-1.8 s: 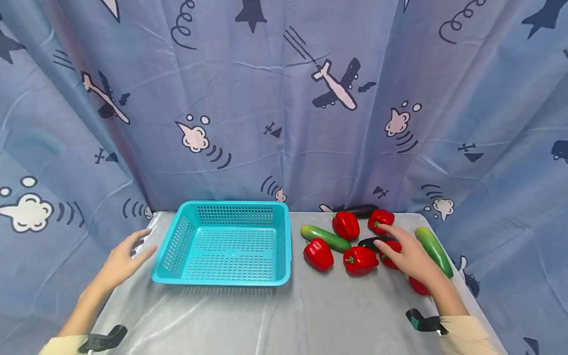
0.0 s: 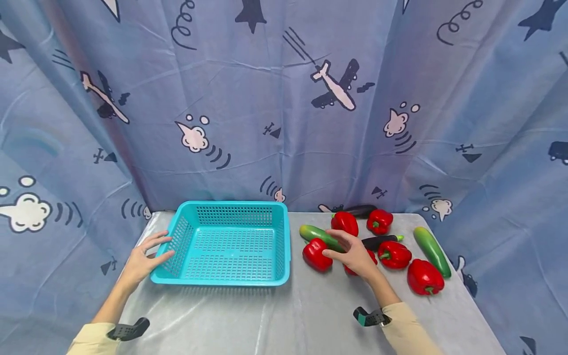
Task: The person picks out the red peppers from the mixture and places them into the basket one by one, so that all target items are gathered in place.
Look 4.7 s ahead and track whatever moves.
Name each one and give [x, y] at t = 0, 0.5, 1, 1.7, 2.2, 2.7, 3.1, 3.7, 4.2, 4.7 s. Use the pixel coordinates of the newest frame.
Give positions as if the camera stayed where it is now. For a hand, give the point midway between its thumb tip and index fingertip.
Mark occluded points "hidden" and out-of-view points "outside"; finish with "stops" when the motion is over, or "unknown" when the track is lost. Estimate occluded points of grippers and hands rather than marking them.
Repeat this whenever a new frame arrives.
red bell pepper: [317, 255] [317, 255] [317, 255] [317, 254] [317, 254] [317, 252] [317, 247] [312, 235] [311, 231] [293, 224]
right hand: [335, 241] [331, 243] [326, 246] [320, 247] [321, 248] [325, 242] [326, 235] [323, 227] [321, 221] [302, 219]

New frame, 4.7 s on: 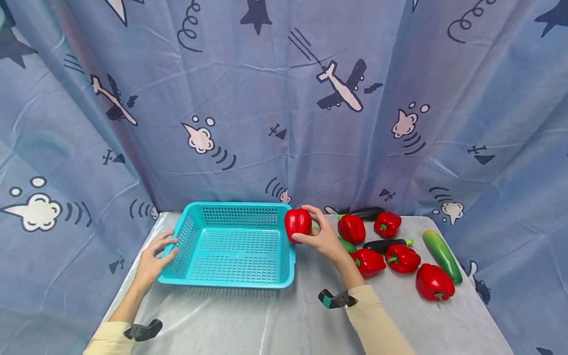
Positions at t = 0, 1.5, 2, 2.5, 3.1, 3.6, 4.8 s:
red bell pepper: [298, 226] [241, 225] [243, 231] [240, 238] stops
right hand: [308, 220] [253, 219] [254, 226] [253, 231] [253, 232] [253, 228] [273, 204]

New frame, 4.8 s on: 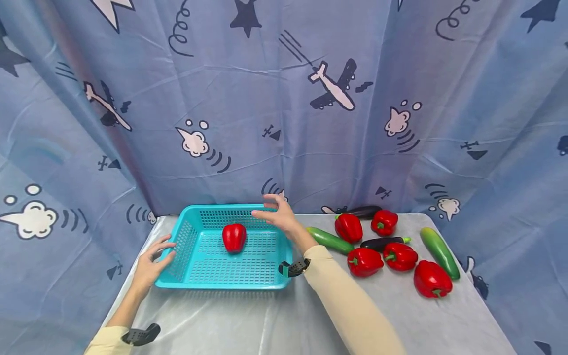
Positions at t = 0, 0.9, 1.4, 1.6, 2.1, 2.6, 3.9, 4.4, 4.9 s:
right hand: [268, 205] [315, 212] [353, 227] [366, 230] [382, 237] [382, 249] [372, 253] [373, 253] [377, 248]

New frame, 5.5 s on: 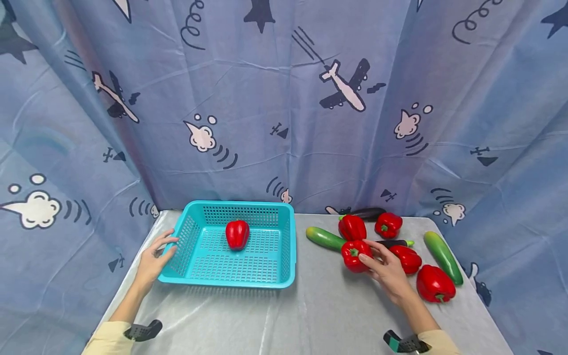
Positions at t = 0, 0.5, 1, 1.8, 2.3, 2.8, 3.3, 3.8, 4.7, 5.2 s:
red bell pepper: [357, 256] [344, 252] [338, 252] [311, 249] [295, 234] [278, 228] [267, 225] [260, 226] [258, 229] [258, 232]
right hand: [372, 246] [356, 243] [347, 243] [318, 243] [305, 227] [288, 215] [272, 220] [268, 220] [265, 224] [266, 227]

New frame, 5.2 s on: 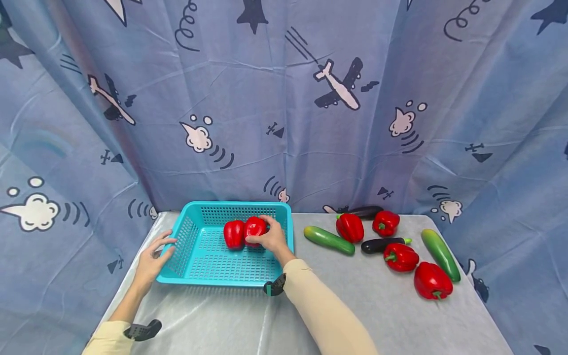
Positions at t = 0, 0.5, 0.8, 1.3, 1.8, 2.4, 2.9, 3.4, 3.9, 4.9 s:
right hand: [264, 226] [265, 227] [264, 228] [264, 229] [264, 228] [263, 227] [263, 218] [268, 212] [286, 217] [342, 235]

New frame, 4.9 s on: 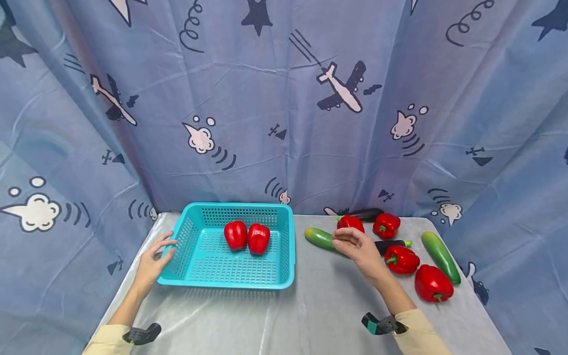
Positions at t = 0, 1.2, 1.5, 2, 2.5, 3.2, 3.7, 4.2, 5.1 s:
right hand: [344, 237] [372, 227] [368, 223] [365, 220] [361, 218] [356, 220] [359, 217] [368, 212] [360, 218]

